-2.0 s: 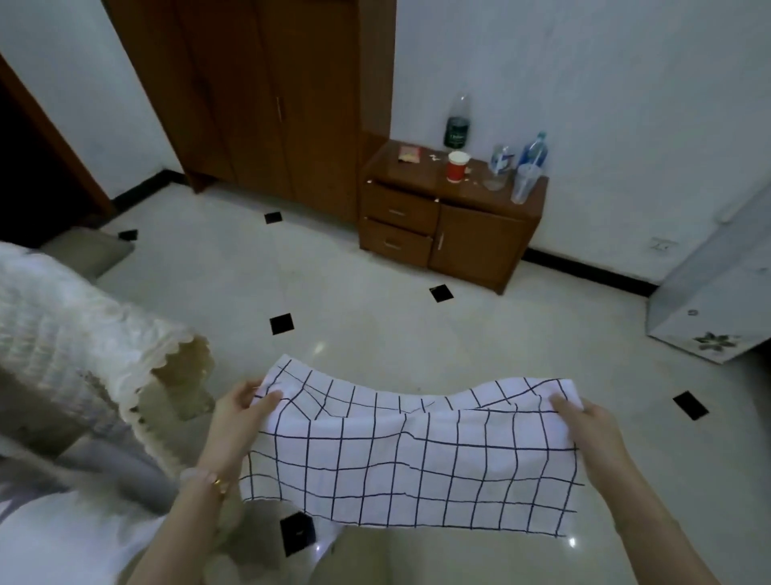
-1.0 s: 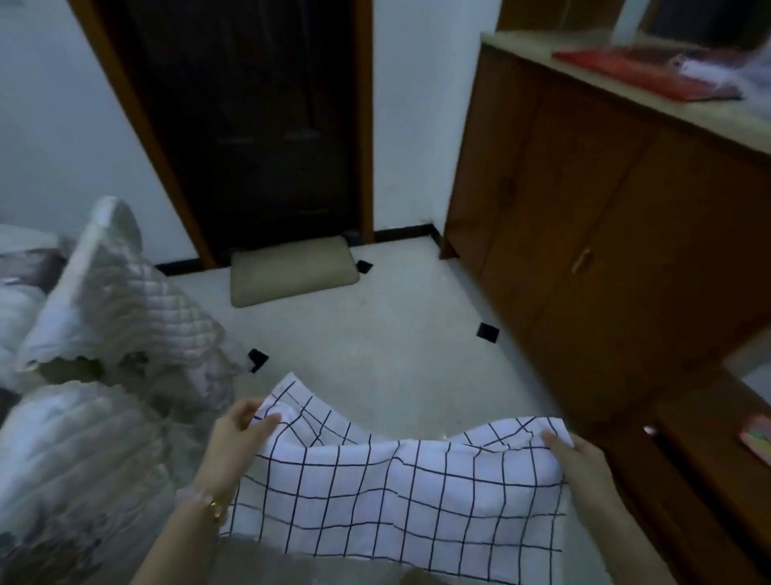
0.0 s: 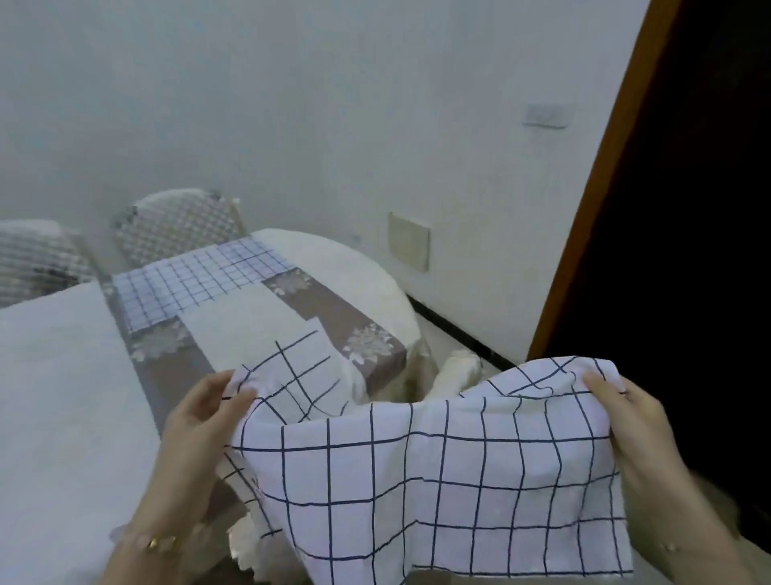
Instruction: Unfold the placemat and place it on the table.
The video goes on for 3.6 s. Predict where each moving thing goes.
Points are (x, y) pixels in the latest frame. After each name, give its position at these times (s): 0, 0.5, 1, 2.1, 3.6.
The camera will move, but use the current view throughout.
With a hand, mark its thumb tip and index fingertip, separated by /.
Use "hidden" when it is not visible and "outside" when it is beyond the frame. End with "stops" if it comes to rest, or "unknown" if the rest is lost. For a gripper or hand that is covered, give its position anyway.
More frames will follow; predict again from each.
white grid-pattern placemat: (419, 452) (344, 361) (288, 354) (281, 362) (280, 355)
left hand: (255, 385)/(255, 375) (209, 394)/(207, 388) (180, 405)/(172, 403) (174, 394)/(157, 402) (271, 426)/(270, 442)
right hand: (581, 375)/(570, 373) (411, 287)/(416, 302) (349, 299)/(349, 301) (341, 305)/(350, 308) (335, 323)/(326, 313)

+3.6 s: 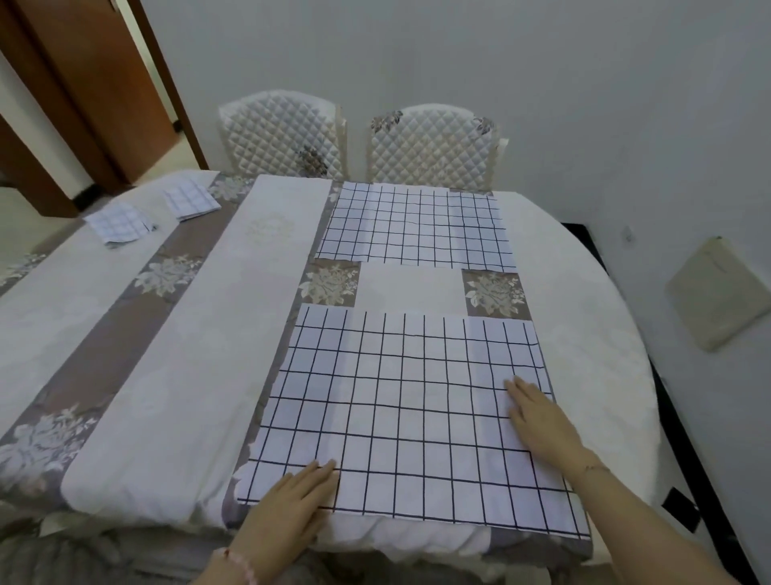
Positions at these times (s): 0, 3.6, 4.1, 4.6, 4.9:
white grid-pattern placemat: (412, 404) hidden hidden (188, 215) (188, 215)

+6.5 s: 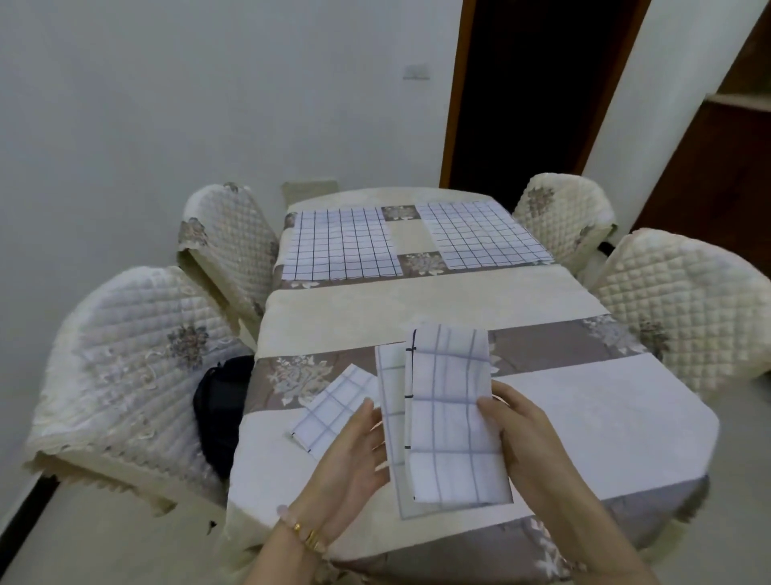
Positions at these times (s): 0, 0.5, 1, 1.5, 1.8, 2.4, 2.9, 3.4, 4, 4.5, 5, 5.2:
white grid-pattern placemat: (446, 416) (413, 381) (425, 315) (405, 314) (421, 319) (401, 385) (378, 358) (380, 426) (453, 365) (398, 400) (403, 453) (397, 464)
left hand: (380, 403)/(413, 403) (406, 371)/(424, 363) (366, 312)/(379, 304) (390, 302)/(409, 294) (421, 352)/(424, 327) (338, 351)/(346, 357) (349, 327)/(358, 336) (307, 366)/(308, 368) (448, 391)/(449, 366) (325, 363)/(329, 384) (265, 426)/(271, 437) (262, 442)/(269, 453)
right hand: (479, 398)/(463, 389) (427, 382)/(424, 366) (488, 315)/(473, 316) (454, 313)/(457, 296) (411, 329)/(413, 326) (470, 374)/(465, 383) (469, 393)/(474, 376) (442, 381)/(429, 382) (439, 373)/(425, 384) (508, 366)/(492, 363) (524, 403)/(520, 418) (511, 442)/(516, 448)

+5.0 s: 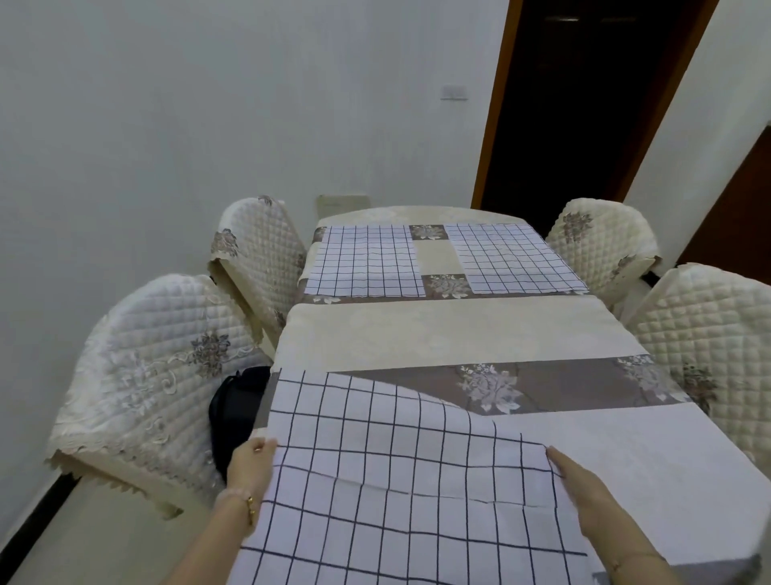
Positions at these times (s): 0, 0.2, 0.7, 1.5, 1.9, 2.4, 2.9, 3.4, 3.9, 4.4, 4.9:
white grid-pattern placemat: (410, 489) (402, 499) (404, 512) (407, 499) (266, 549) outside outside outside outside (97, 274) (203, 284)
left hand: (271, 444)/(277, 456) (267, 461)/(273, 473) (277, 505)/(271, 505) (228, 470)/(234, 451) outside outside outside outside outside (82, 215)/(93, 221) (226, 213)/(232, 219)
right hand: (543, 448)/(539, 464) (526, 490)/(533, 497) (540, 508)/(547, 515) (564, 449)/(557, 454) (406, 424)/(404, 436) (125, 561)/(116, 578) outside outside (68, 309)/(68, 311) (165, 269)/(182, 273) (240, 343)/(236, 337)

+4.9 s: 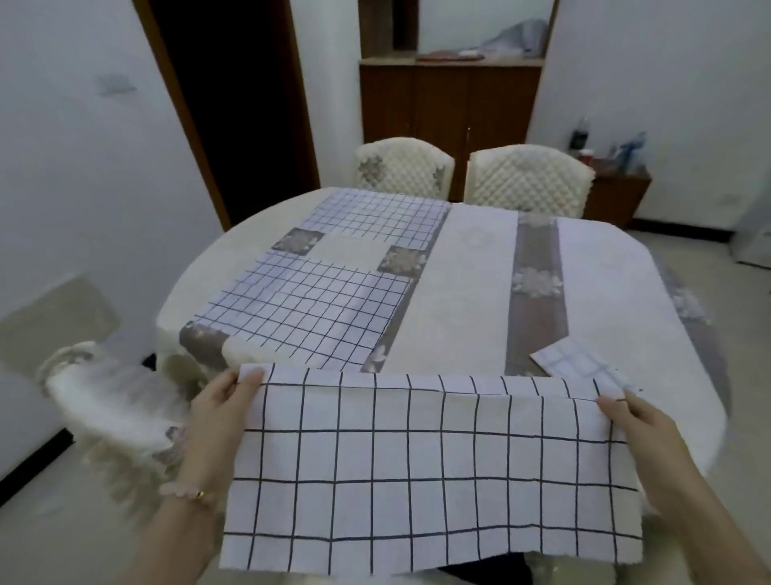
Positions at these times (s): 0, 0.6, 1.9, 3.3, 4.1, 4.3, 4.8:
white grid-pattern placemat: (428, 452) (476, 310) (484, 300) (495, 354) (498, 357) (491, 355) (485, 350)
left hand: (263, 368)/(272, 369) (373, 243)/(374, 227) (389, 237)/(392, 225) (405, 322)/(399, 313) (407, 328)/(399, 317) (458, 350)/(457, 333) (581, 421)/(567, 376)
right hand: (597, 397)/(584, 402) (626, 306)/(623, 292) (611, 281)/(620, 261) (611, 374)/(616, 384) (619, 398)/(616, 398) (613, 393)/(609, 390) (605, 388)/(598, 389)

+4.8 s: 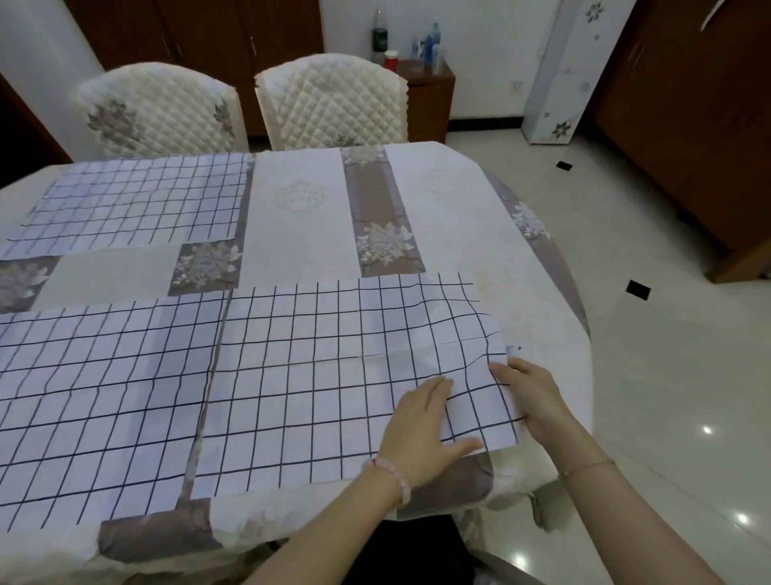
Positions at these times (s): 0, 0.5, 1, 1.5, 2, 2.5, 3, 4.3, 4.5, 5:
white grid-pattern placemat: (349, 374) (351, 375) (350, 373) (348, 372) (358, 371) (353, 369) (361, 371) (374, 365) (374, 365) (382, 363)
folded white checked placemat: (509, 379) (509, 379) (502, 381) (529, 335) (523, 283) stops
left hand: (481, 433)/(450, 371) (476, 393)/(465, 388) (465, 415)/(451, 370) (464, 414)/(448, 369) (461, 412)/(450, 371) (401, 418)/(394, 386) (300, 477)/(290, 433) (303, 479)/(305, 429) (305, 470)/(304, 430) (315, 387)/(304, 342)
right hand: (490, 368)/(483, 370) (498, 380)/(495, 389) (514, 364)/(516, 350) (567, 348)/(572, 349) (539, 315)/(542, 305) (487, 432)/(478, 403) (491, 436)/(480, 404) (516, 428)/(504, 396) (516, 428)/(504, 397) (455, 434)/(444, 401)

